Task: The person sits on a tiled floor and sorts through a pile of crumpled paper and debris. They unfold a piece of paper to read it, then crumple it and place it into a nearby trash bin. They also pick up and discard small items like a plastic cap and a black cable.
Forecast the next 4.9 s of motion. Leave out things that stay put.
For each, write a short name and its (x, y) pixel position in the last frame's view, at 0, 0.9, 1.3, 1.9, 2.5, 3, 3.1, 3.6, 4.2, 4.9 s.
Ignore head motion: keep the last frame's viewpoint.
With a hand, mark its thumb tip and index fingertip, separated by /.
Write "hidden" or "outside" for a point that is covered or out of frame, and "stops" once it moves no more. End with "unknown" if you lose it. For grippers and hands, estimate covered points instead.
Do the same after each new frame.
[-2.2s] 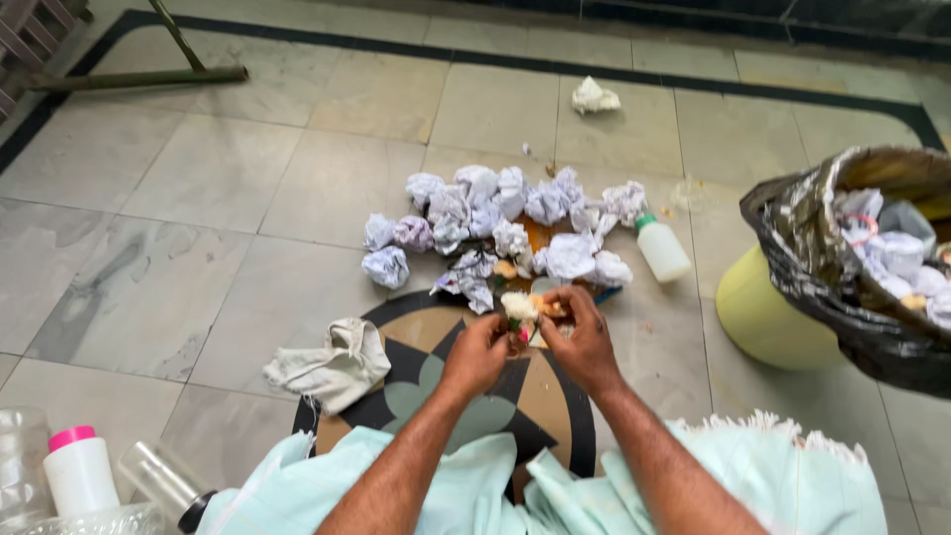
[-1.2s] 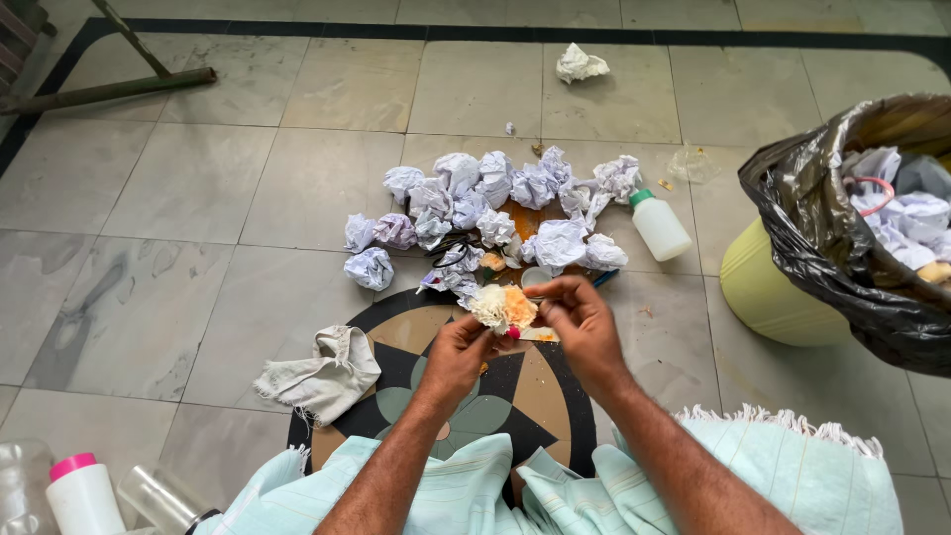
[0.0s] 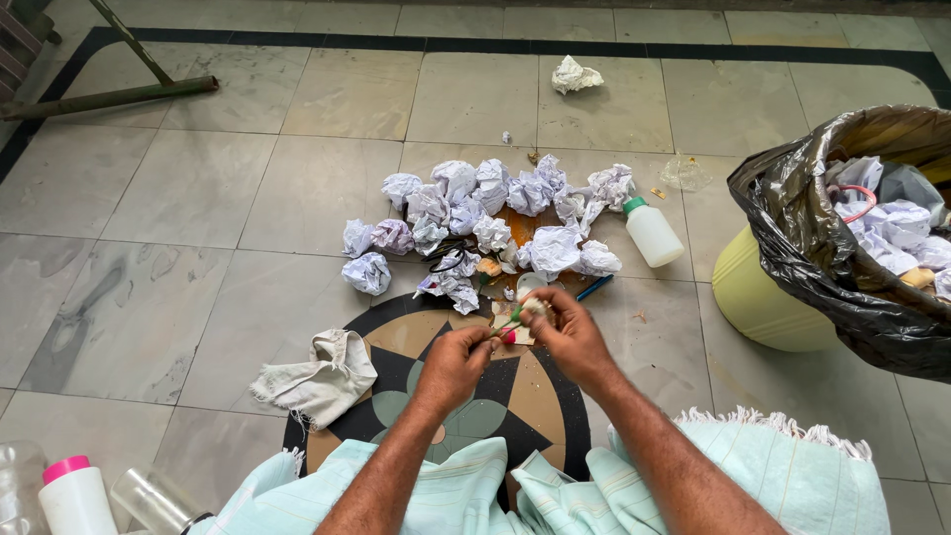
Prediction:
white and orange artificial flowers: (529, 309) (562, 289) (560, 289) (564, 286) (552, 298) (552, 298) (553, 298) (550, 297) (551, 297) (563, 293)
left hand: (497, 343)/(499, 345) (470, 332)/(481, 325) (483, 334)/(486, 327) (481, 325)/(491, 332) (499, 341)/(496, 333) (495, 336)/(503, 351) (496, 336)/(505, 347) (512, 358)/(512, 342) (506, 353)/(500, 344) (474, 316)/(474, 318)
right hand: (527, 315)/(524, 302) (558, 288)/(559, 285) (556, 290)/(557, 286) (562, 290)/(559, 285) (548, 301)/(546, 293) (548, 304)/(546, 294) (549, 302)/(548, 292) (547, 303)/(546, 295) (547, 302)/(546, 295) (558, 295)/(558, 288)

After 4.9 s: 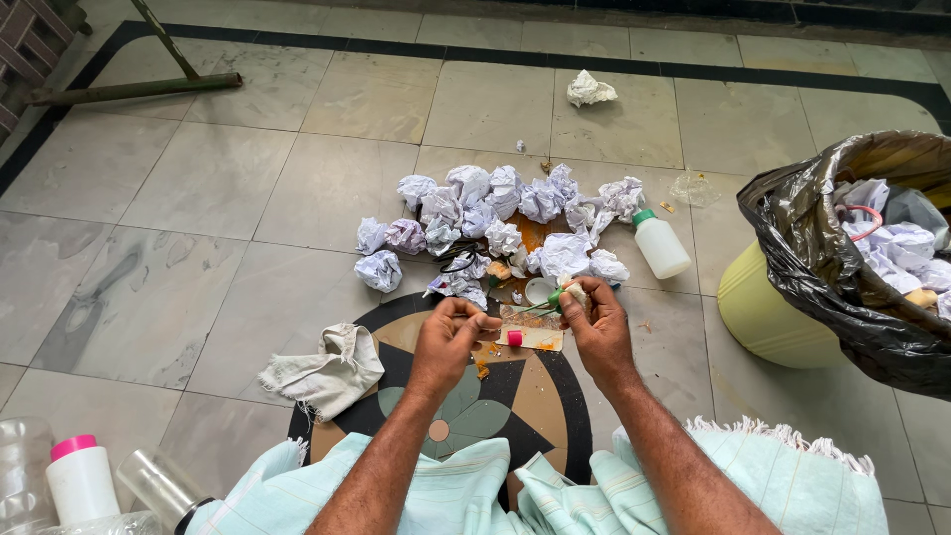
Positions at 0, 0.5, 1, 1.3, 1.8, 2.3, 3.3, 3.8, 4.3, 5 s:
left hand: (479, 315)/(479, 317) (503, 334)/(501, 324) (491, 320)/(494, 328) (476, 313)/(481, 324) (495, 330)/(498, 330) (472, 325)/(479, 325) (487, 336)/(490, 339) (495, 335)/(496, 331) (480, 334)/(485, 330) (496, 339)/(496, 330)

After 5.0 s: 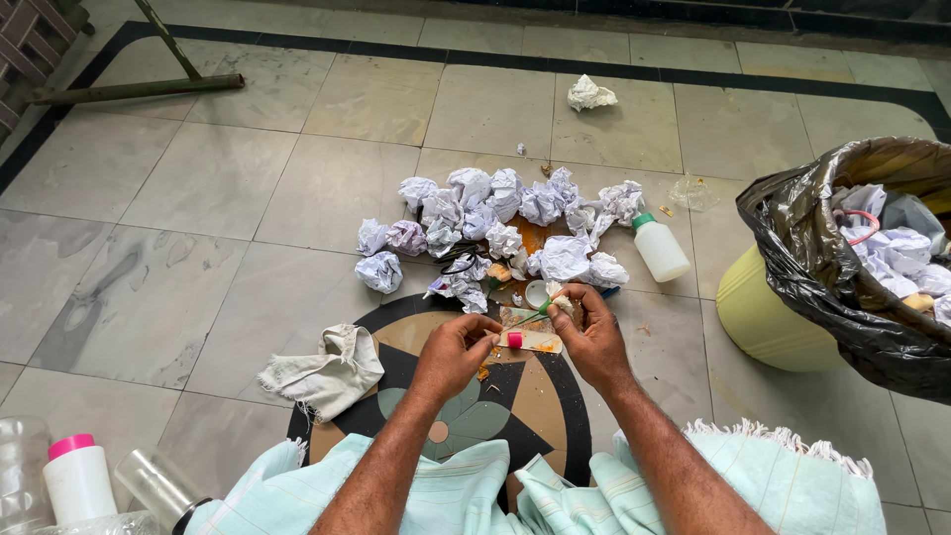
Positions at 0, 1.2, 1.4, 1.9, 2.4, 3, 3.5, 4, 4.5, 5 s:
white and orange artificial flowers: (556, 305) (538, 346) (536, 341) (545, 335) (592, 349) (539, 334) (531, 295) (543, 297) (584, 290) (773, 245)
left hand: (497, 341)/(496, 332) (508, 389)/(509, 381) (503, 391)/(504, 380) (515, 395)/(517, 385) (571, 423)/(569, 407) (532, 423)/(527, 403) (510, 356)/(515, 348) (504, 329)/(501, 325) (495, 305)/(496, 309) (633, 292)/(629, 250)
right hand: (551, 309)/(553, 300) (537, 408)/(552, 336) (602, 443)/(606, 404) (779, 411)/(773, 402) (612, 482)/(623, 394) (564, 427)/(551, 369) (559, 358)/(567, 296) (533, 309)/(540, 283) (575, 294)/(570, 277) (776, 236)/(786, 216)

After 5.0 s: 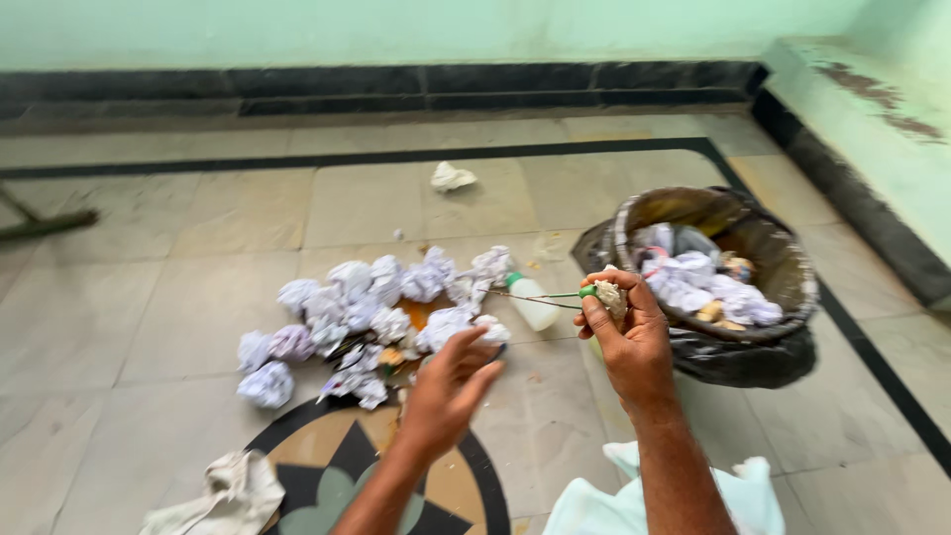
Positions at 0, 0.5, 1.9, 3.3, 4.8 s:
white and orange artificial flowers: (605, 299) (752, 257) (708, 301) stops
left hand: (496, 370)/(487, 332) (734, 229)/(741, 241) (370, 404)/(396, 406) (405, 429)/(403, 422) (407, 434)/(400, 425)
right hand: (587, 299)/(590, 282) (791, 260)/(816, 230) (440, 436)/(423, 418) (426, 410)/(416, 409) (444, 405)/(448, 399)

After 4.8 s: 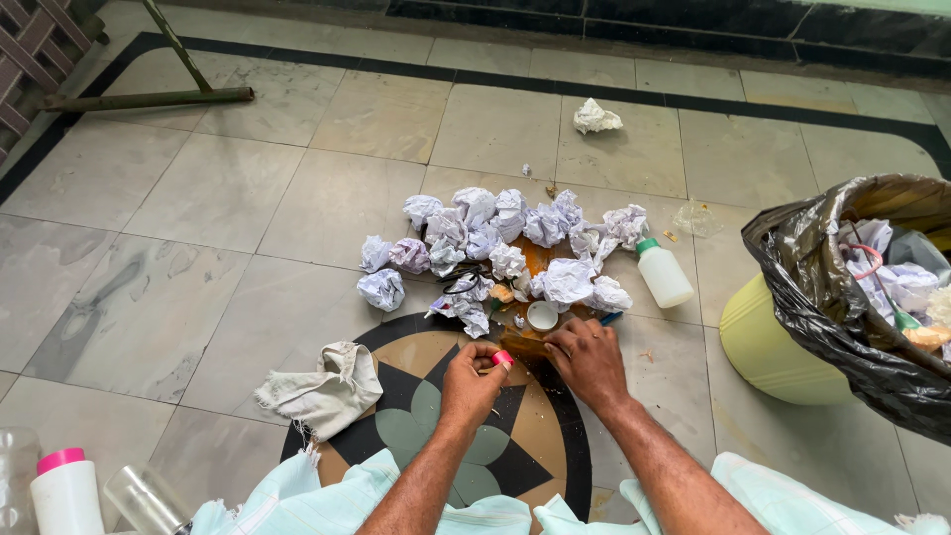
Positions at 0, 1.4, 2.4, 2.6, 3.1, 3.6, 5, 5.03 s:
flat black and beige rectangular card: (529, 345) (540, 355) (540, 352) (538, 355) (533, 365) stops
right hand: (546, 348)/(550, 343) (573, 375)/(573, 365) (562, 347)/(573, 320) (556, 349)/(562, 323) (566, 345)/(554, 334) (563, 345)/(550, 335) (552, 355)/(549, 330) (552, 355)/(549, 330)

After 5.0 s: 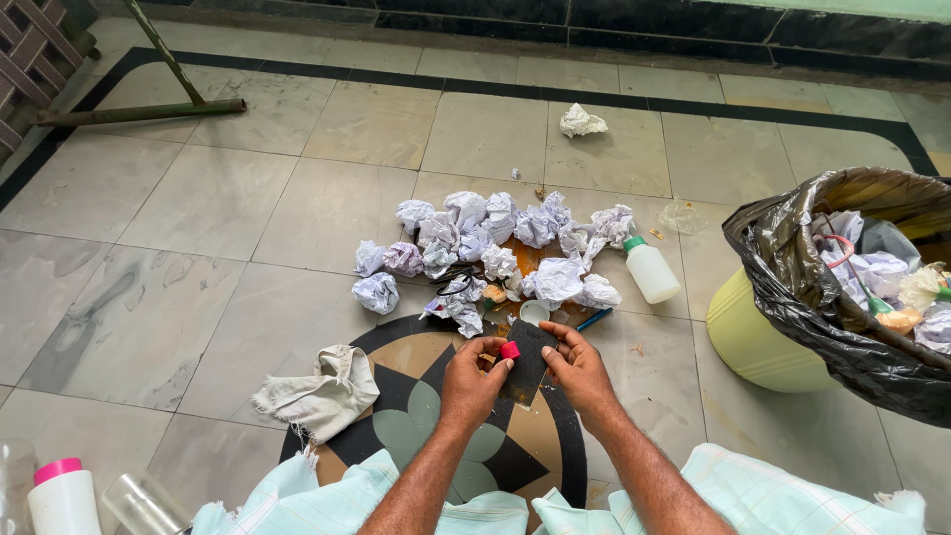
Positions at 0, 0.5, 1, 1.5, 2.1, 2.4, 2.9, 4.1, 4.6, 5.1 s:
small pink cap: (510, 351) (509, 349) (537, 318) (950, 265) (927, 309) hidden hidden hidden hidden hidden
flat black and beige rectangular card: (526, 360) (524, 361) (539, 335) (887, 287) (885, 330) (891, 323) stops
white round plastic cap: (533, 311) (533, 311) (533, 311) (533, 311) (533, 311) (533, 311) (533, 311) (533, 311) (524, 326) (501, 332)
left hand: (511, 362)/(503, 345) (508, 359)/(502, 342) (535, 335)/(534, 315) (935, 278)/(942, 248) (929, 292)/(949, 265) (921, 314)/(905, 309) (903, 311)/(901, 295) (521, 393)/(514, 364) (512, 381)/(504, 355) (496, 354)/(491, 336)
right hand: (545, 349)/(542, 326) (553, 345)/(543, 327) (598, 315)/(582, 297) outside outside outside outside (526, 356)/(522, 334) (521, 358)/(520, 341) (507, 360)/(506, 355)

